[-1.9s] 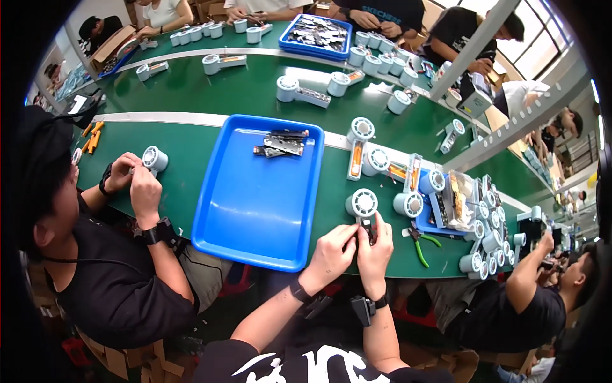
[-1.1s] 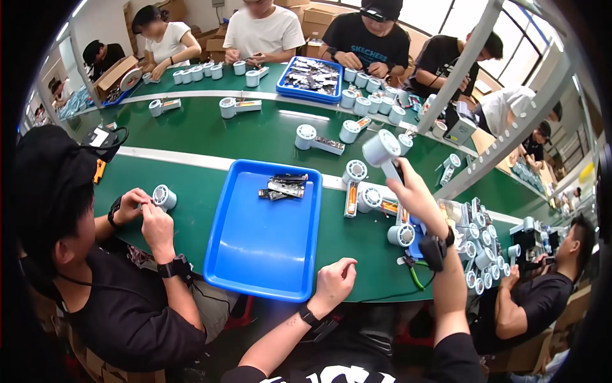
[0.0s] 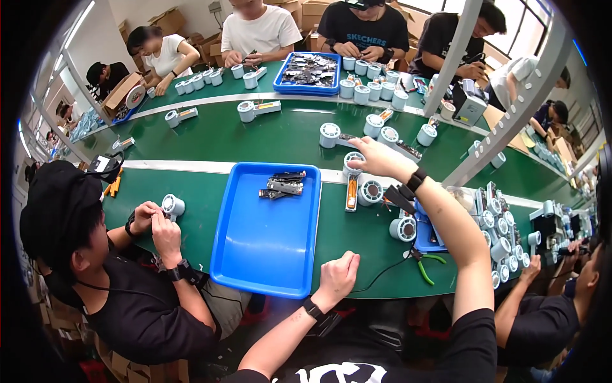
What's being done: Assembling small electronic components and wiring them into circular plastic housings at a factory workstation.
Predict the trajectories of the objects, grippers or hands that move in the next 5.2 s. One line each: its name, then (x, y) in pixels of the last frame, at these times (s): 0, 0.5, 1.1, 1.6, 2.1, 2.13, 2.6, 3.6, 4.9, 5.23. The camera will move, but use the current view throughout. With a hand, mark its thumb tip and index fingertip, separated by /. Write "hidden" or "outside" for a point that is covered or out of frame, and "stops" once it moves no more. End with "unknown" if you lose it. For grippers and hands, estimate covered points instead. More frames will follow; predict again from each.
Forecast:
light blue handheld fan housing: (353, 175) (338, 211) (320, 251) (320, 251) (358, 224) (358, 224) (357, 237) stops
narrow black circuit board: hidden hidden (284, 181) (357, 255) (335, 296) (335, 296) (328, 293) (336, 268) (342, 266) (341, 267)
left hand: (359, 257)/(356, 262) (358, 256)/(358, 264) (358, 266)/(359, 272) (347, 273)/(350, 269) (346, 297)/(341, 285) (346, 297)/(341, 286) (338, 294)/(338, 287) (327, 257)/(344, 252) (342, 270)/(344, 253) (342, 270)/(344, 253)
right hand: (354, 164)/(357, 147) (344, 202)/(342, 183) (304, 192)/(303, 186) (365, 256)/(364, 248) (357, 254)/(369, 237) (354, 255)/(367, 237) (352, 276)/(358, 267) (347, 255)/(346, 248) (350, 261)/(348, 256) (351, 262)/(349, 256)

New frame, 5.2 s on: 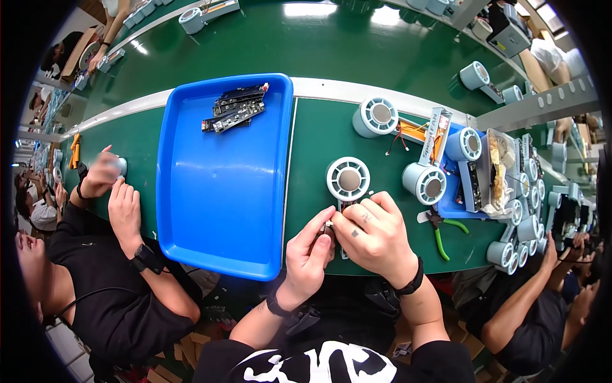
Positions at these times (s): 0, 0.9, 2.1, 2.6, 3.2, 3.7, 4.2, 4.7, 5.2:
narrow black circuit board: (326, 230) (321, 231) (324, 225) (331, 231) (339, 236) (350, 255) (385, 209) (386, 202) (382, 223)
left hand: (326, 236)/(330, 208) (321, 236)/(327, 208) (327, 233)/(329, 206) (326, 235)/(335, 210) (334, 240)/(342, 212) (347, 259)/(353, 229) (319, 252)/(322, 259) (340, 219)/(343, 211) (363, 217)/(366, 210)
right hand: (340, 224)/(337, 220) (346, 234)/(335, 221) (343, 228)/(335, 214) (346, 227)/(346, 218) (344, 224)/(355, 218) (348, 259)/(361, 226) (382, 226)/(387, 182) (384, 219)/(383, 179) (380, 235)/(377, 203)

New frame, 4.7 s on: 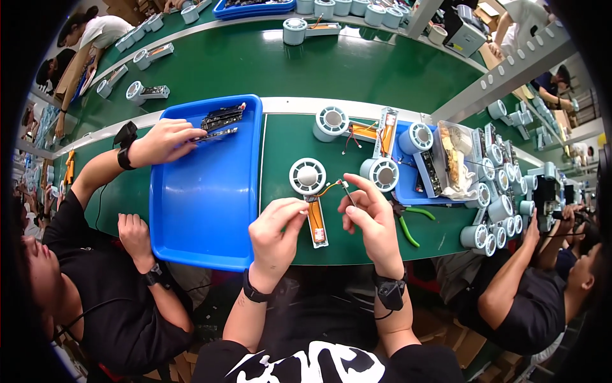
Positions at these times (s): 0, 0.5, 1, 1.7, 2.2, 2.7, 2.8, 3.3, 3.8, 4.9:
narrow black circuit board: (349, 195) (348, 215) (346, 219) (344, 224) (342, 226) (339, 228) (340, 228) (342, 215) (349, 188) (348, 230)
left hand: (308, 212)/(309, 203) (330, 210)/(330, 202) (331, 215)/(330, 206) (329, 221)/(330, 209) (328, 220)/(329, 213) (325, 222)/(322, 220) (327, 222)/(323, 221) (318, 215)/(313, 213) (325, 207)/(327, 197) (331, 219)/(325, 222)
right hand: (348, 209)/(344, 176) (347, 225)/(342, 198) (343, 230)/(341, 203) (339, 237)/(340, 209) (337, 237)/(339, 211) (342, 236)/(334, 216) (344, 236)/(333, 217) (336, 222)/(327, 196) (341, 194)/(331, 172) (342, 237)/(344, 218)

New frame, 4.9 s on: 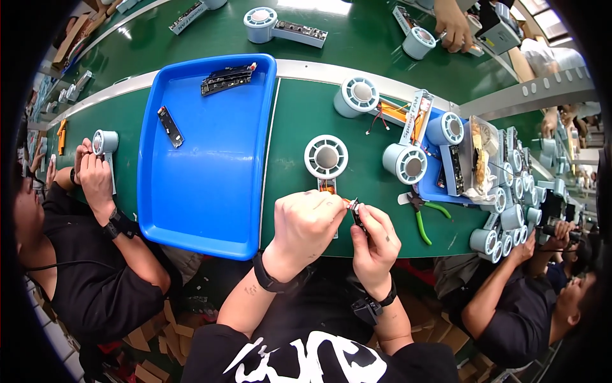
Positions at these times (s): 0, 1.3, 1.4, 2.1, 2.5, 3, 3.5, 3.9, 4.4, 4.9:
narrow black circuit board: (360, 219) (369, 211) (368, 210) (351, 189) (351, 179) (346, 191) (347, 186) (347, 199) (342, 199) (329, 186)
left hand: (342, 206)/(337, 208) (347, 205)/(339, 202) (346, 204)/(338, 201) (329, 195)/(328, 176) (329, 186)/(327, 182) (327, 184)/(317, 176) (328, 179)/(319, 173) (325, 182)/(322, 180) (320, 193)/(325, 176) (317, 193)/(323, 175)
right hand: (351, 225)/(357, 206) (369, 217)/(357, 196) (369, 217)/(358, 195) (355, 199)/(347, 176) (349, 191)/(346, 171) (342, 201)/(346, 179) (345, 194)/(350, 175) (341, 199)/(343, 178) (337, 197)/(341, 176) (337, 192)/(339, 173)

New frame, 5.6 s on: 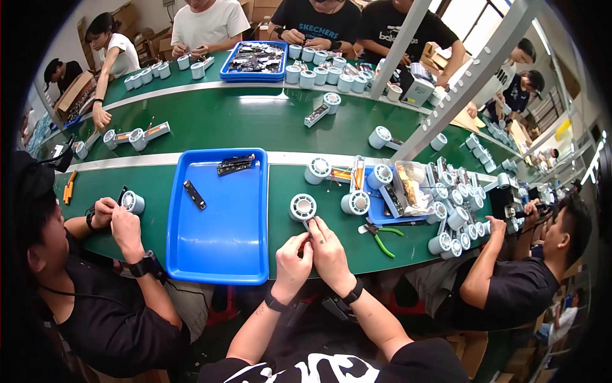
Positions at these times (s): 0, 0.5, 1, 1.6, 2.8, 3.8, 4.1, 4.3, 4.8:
light blue handheld fan housing: (305, 214) (301, 209) (288, 98) (295, 109) (359, 122) stops
light blue handheld fan housing: (326, 172) (326, 172) (326, 172) (326, 172) (326, 172) (296, 227) stops
narrow black circuit board: (194, 194) (194, 194) (194, 194) (194, 194) (194, 194) (188, 191) (210, 209) (241, 233) (275, 291)
left hand: (308, 243)/(309, 233) (304, 240)/(306, 238) (303, 234)/(304, 235) (307, 240)/(310, 241) (305, 239)/(309, 241) (202, 199)/(189, 195) (210, 217)/(205, 204) (237, 249)/(237, 230) (284, 303)/(284, 292)
right hand: (312, 241)/(313, 221) (319, 228)/(318, 210) (294, 108)/(292, 103) (307, 123)/(306, 121) (323, 154)/(316, 137) (291, 226)/(290, 197) (291, 226)/(300, 201) (303, 225)/(310, 198) (307, 263)/(316, 240)

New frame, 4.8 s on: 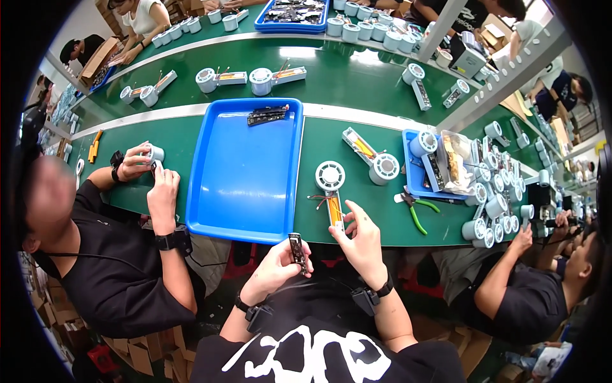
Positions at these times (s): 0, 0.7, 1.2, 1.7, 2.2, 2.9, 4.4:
narrow black circuit board: (297, 254) (307, 234) (314, 203) (325, 217) (322, 214) (321, 207) (320, 208)
left hand: (305, 267)/(306, 254) (319, 228)/(316, 230) (317, 205)/(311, 206) (335, 214)/(326, 218) (327, 203)/(319, 208) (336, 207)/(325, 206) (316, 220)/(321, 206)
right hand: (336, 226)/(348, 203) (342, 214)/(344, 209) (334, 222)/(336, 214) (331, 214)/(332, 208) (332, 209)/(334, 197) (339, 205)/(336, 198) (329, 211)/(327, 204)

